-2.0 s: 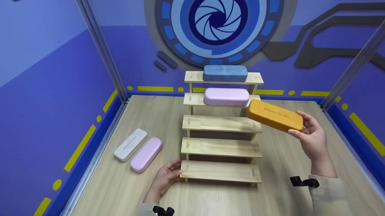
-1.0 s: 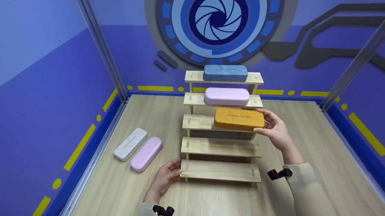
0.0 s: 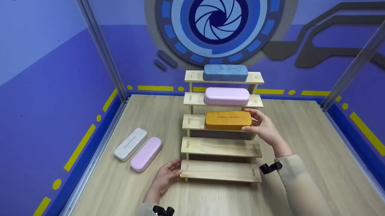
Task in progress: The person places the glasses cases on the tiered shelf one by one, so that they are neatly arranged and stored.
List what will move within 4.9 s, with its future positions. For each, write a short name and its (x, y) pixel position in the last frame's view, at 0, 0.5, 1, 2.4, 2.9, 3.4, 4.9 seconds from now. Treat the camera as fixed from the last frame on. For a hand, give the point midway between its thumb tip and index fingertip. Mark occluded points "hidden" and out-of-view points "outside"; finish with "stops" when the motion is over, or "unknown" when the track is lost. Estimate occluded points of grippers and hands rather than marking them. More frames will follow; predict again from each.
left hand: (184, 167) (183, 167) (184, 167) (184, 167) (184, 167) (184, 167) (149, 153)
right hand: (245, 122) (244, 121) (243, 122) (270, 143) (266, 156) (261, 166) (256, 170)

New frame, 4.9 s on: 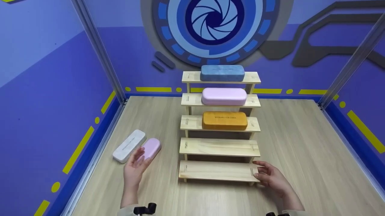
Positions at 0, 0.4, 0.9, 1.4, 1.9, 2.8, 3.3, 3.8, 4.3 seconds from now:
pink glasses case: (146, 154) (146, 154) (145, 155) (145, 155) (145, 156) (145, 146) (156, 143) (173, 141) (197, 141)
left hand: (148, 155) (136, 158) (140, 162) (141, 162) (141, 163) (141, 155) (149, 151) (164, 148) (187, 145)

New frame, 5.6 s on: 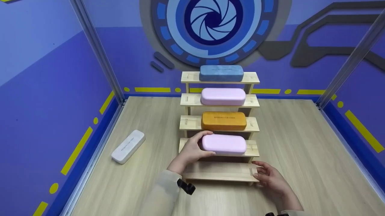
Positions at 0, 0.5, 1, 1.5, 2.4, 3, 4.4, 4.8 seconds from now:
left hand: (216, 145) (216, 146) (216, 145) (213, 144) (184, 142) (155, 141) (120, 154) (122, 155)

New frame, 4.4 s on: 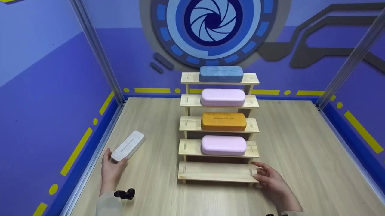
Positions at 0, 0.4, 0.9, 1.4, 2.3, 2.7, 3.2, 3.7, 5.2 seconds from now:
white glasses case: (128, 146) (128, 147) (128, 147) (128, 150) (135, 144) (143, 140) (163, 141) (190, 148) (227, 169)
left hand: (120, 155) (122, 156) (124, 157) (123, 158) (128, 153) (135, 149) (151, 148) (177, 152) (216, 170)

